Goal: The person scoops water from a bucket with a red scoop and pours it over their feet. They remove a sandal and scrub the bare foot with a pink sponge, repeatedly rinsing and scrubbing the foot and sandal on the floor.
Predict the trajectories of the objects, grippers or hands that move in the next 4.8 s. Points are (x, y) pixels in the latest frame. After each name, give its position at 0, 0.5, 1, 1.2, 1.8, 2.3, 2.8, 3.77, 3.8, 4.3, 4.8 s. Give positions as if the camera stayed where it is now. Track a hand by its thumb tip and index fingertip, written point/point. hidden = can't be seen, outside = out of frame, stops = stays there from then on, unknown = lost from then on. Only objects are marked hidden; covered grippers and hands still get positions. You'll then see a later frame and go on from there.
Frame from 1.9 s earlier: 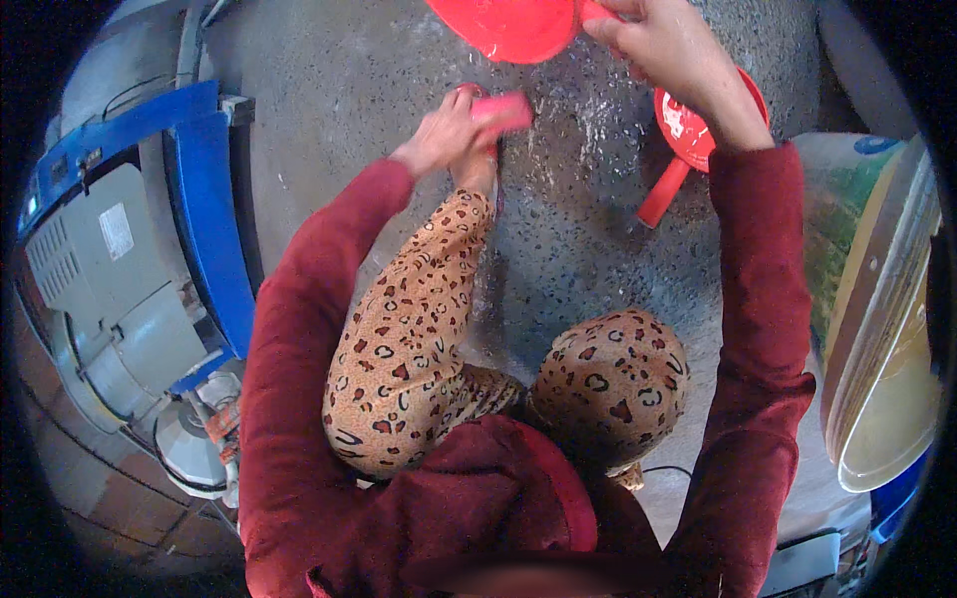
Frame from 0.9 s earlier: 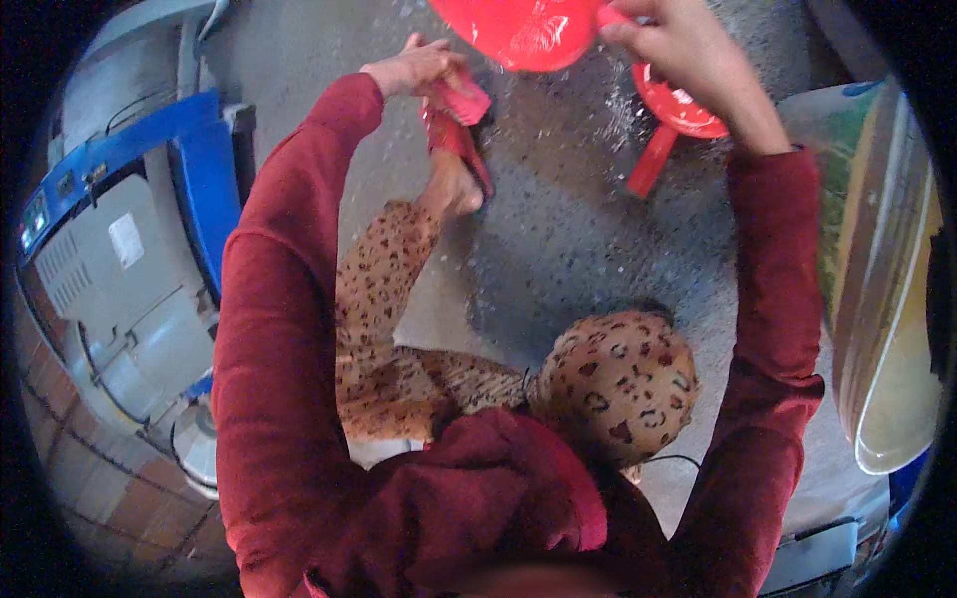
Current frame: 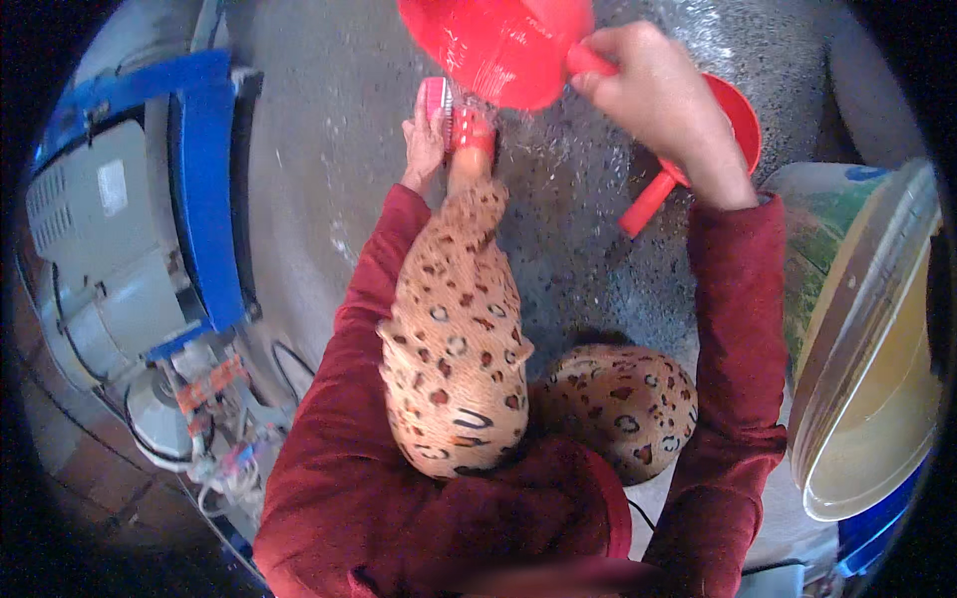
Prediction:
large red plastic scoop: (501, 45) (458, 47) outside (423, 16) hidden (914, 313) (919, 311) (927, 307) stops
small red plastic scoop: (722, 132) (722, 132) (722, 132) (722, 132) (722, 132) (722, 132) (722, 132) (771, 155) (770, 148) (758, 64) (757, 20)
pink scrub brush: (437, 109) (459, 153) (468, 151) (460, 100) outside outside (830, 169) (865, 288) (854, 280) (759, 178) (771, 157)
left hand: (436, 113)/(433, 96) (455, 140)/(468, 121) (480, 153)/(475, 123) (467, 128)/(464, 99) outside (663, 9)/outside (802, 155)/(827, 110) (741, 181)/(740, 179) (739, 176)/(737, 173) (703, 95)/(710, 76) (703, 47)/(709, 42)
right hand: (592, 67)/(598, 40) (538, 86)/(525, 67) (572, 42)/(569, 17) (527, 76)/(526, 59) unknown

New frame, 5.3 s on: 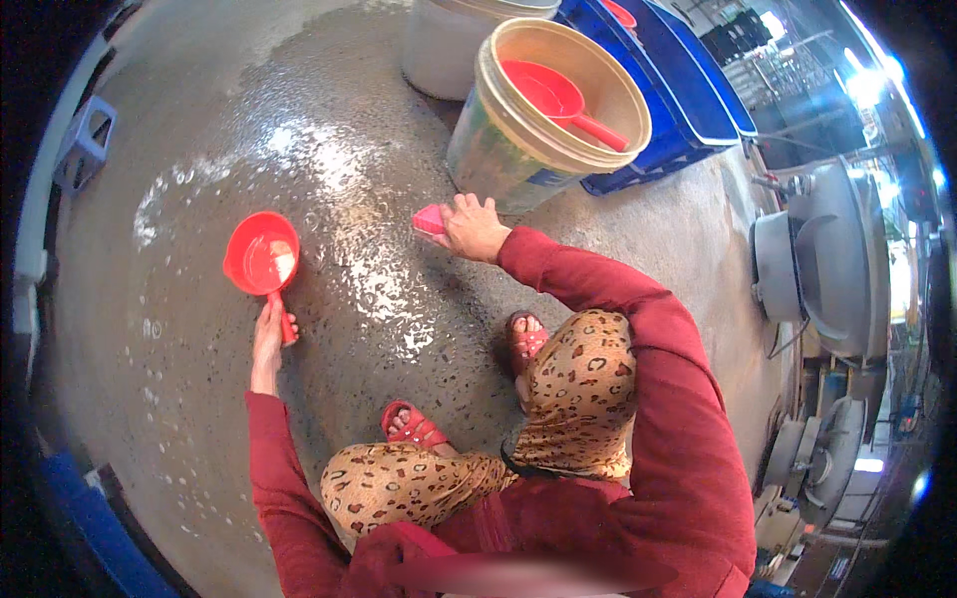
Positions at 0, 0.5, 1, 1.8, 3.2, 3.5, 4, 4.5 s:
large red plastic scoop: (546, 93) (546, 93) (545, 90) (550, 0) (396, 147) (397, 105) (398, 117) (344, 124)
small red plastic scoop: (263, 256) (328, 220) stops
pink scrub brush: (434, 221) (410, 252) (419, 251) (441, 209) (478, 255) (513, 250) (481, 225) (489, 208)
left hand: (272, 299)/(276, 294) (614, 113)/(603, 108) (538, 128)/(536, 130) (495, 29)/(512, 26) (363, 188)/(366, 178) (361, 134)/(358, 125) (370, 146)/(366, 141) (363, 142)/(361, 133)
right hand: (438, 239)/(447, 210) (396, 221)/(403, 246) (411, 218)/(409, 238) (450, 189)/(432, 205) (480, 260)/(462, 242) (506, 263)/(491, 241) (483, 235)/(471, 213) (489, 226)/(489, 201)

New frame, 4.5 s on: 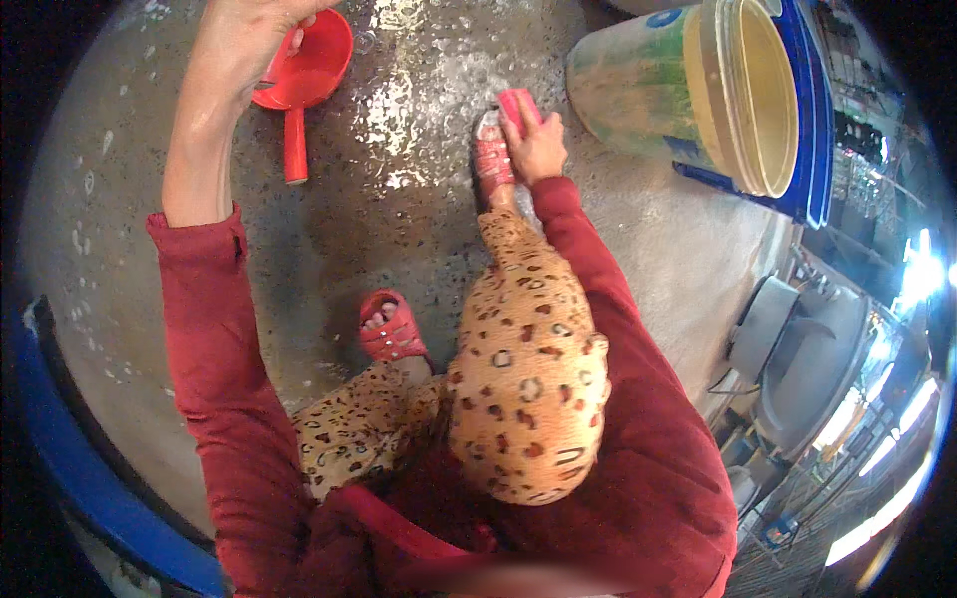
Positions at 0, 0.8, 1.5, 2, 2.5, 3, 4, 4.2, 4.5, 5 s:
large red plastic scoop: outside outside (129, 39) (139, 53) (89, 133) (89, 168) (94, 218) (88, 221) (94, 226) (111, 200)
pink scrub brush: (519, 114) (516, 118) (491, 110) (497, 96) (477, 136) (498, 196) (516, 110) (474, 204) (452, 227) (498, 195)
left hand: outside (148, 78)/(131, 91) (134, 121)/(122, 132) (143, 133)/(132, 142) (148, 122)/(138, 134) (113, 188)/(109, 199) (132, 252)/(127, 260) (124, 251)/(120, 258) (131, 254)/(126, 262) (145, 242)/(139, 248)
right hand: (507, 135)/(523, 105) (502, 138)/(520, 107) (488, 136)/(499, 103) (485, 115)/(498, 87) (482, 156)/(467, 125) (511, 192)/(494, 189) (537, 139)/(496, 125) (501, 203)/(464, 204) (479, 219)/(443, 221) (515, 215)/(475, 190)

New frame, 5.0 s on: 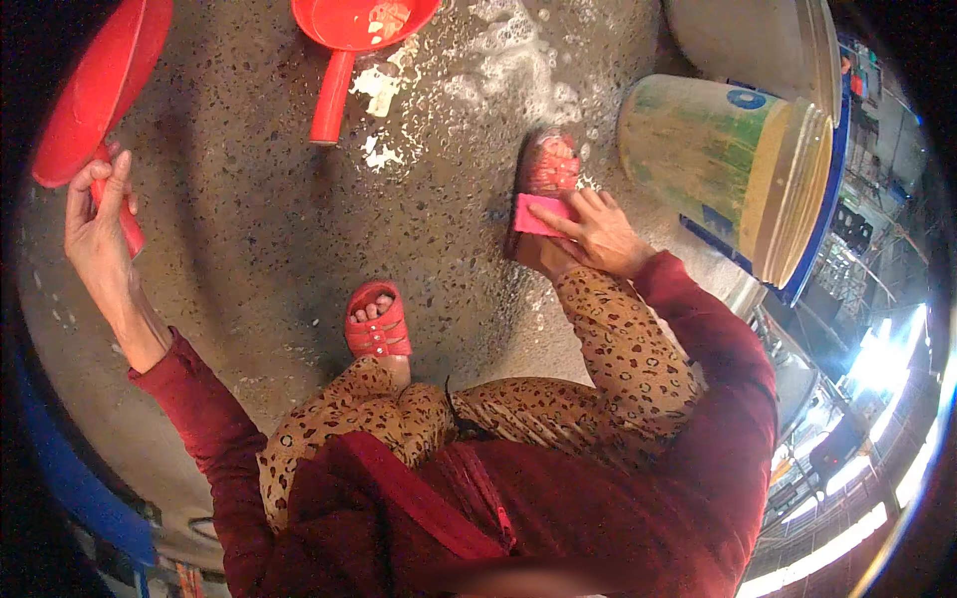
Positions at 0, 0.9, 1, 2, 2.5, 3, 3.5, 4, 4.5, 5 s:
large red plastic scoop: (102, 90) (73, 159) (78, 152) hidden hidden hidden hidden hidden hidden outside
pink scrub brush: (544, 215) (540, 203) (533, 145) (582, 188) (576, 181) (583, 215) (554, 155) (579, 247) (563, 215) (535, 134)
left hand: (124, 161)/(114, 168) (123, 223)/(118, 232) (127, 219)/(123, 226) (115, 180)/(108, 186) (129, 49)/(116, 49) unknown
right hand: (553, 239)/(525, 203) (559, 220)/(528, 188) (552, 184)/(530, 145) (582, 224)/(576, 179) (561, 188)/(579, 150) (573, 216)/(589, 182) (547, 167)/(573, 136) (566, 245)/(587, 221) (561, 215)/(581, 192) (528, 154)/(534, 118)

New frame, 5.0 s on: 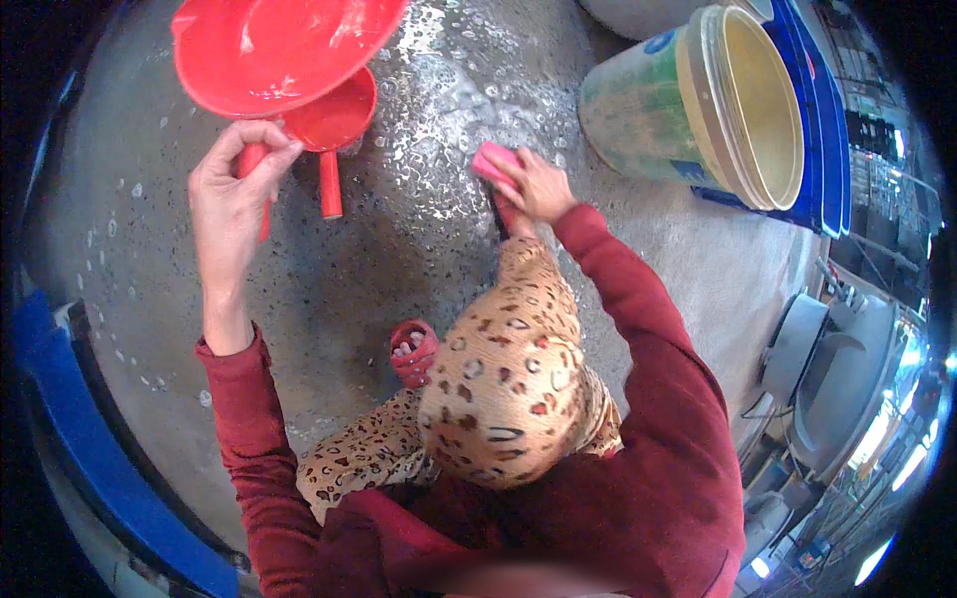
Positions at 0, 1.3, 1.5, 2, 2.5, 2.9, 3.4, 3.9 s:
large red plastic scoop: (284, 48) (432, 95) (440, 84) (447, 84) (451, 52) (475, 70) (517, 48) (581, 96)
pink scrub brush: (499, 166) (552, 156) (531, 279) (526, 284) (540, 263) (540, 269) (536, 228) (547, 182)
left hand: (289, 148)/(281, 147) (363, 138)/(370, 134) (361, 129)/(367, 126) (368, 120)/(373, 119) (371, 110)/(376, 112) (417, 134)/(420, 134) (436, 113)/(437, 114) (497, 126)/(499, 120)
right hand: (500, 185)/(493, 153) (572, 169)/(529, 148) (545, 263)/(520, 263) (537, 257)/(517, 262) (539, 245)/(531, 236) (549, 234)/(533, 233) (557, 218)/(543, 203) (551, 178)/(559, 150)

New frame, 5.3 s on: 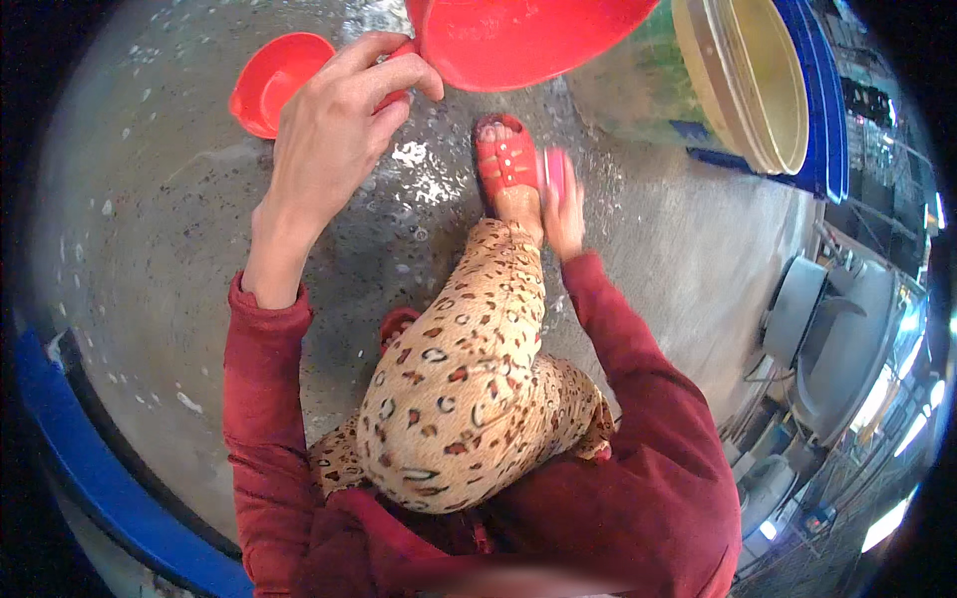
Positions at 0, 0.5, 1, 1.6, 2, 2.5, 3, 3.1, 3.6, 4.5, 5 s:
large red plastic scoop: (523, 36) (489, 45) outside outside outside outside outside outside (256, 27) (103, 145) (168, 214)
pink scrub brush: (555, 176) (533, 133) (578, 144) (515, 210) (514, 228) (521, 219) (501, 166) (511, 146) (503, 108) (513, 142) (476, 154)
left hand: (387, 87)/(410, 76) (417, 82)/(435, 68) (356, 28)/(367, 16) (305, 57)/(314, 53) (301, 53)/(311, 45) (290, 56)/(297, 45) (301, 26)/(312, 18) (311, 38)/(320, 27) (348, 45)/(356, 37) (124, 125)/(122, 113) (215, 254)/(209, 252)
right hand: (550, 196)/(563, 167) (541, 155)/(552, 128) (595, 147)/(542, 122) (513, 179)/(502, 178) (515, 192)/(507, 192) (540, 199)/(529, 195) (518, 183)/(494, 147) (514, 167)/(500, 130) (508, 135)/(506, 98) (519, 155)/(506, 119) (492, 174)/(463, 144)

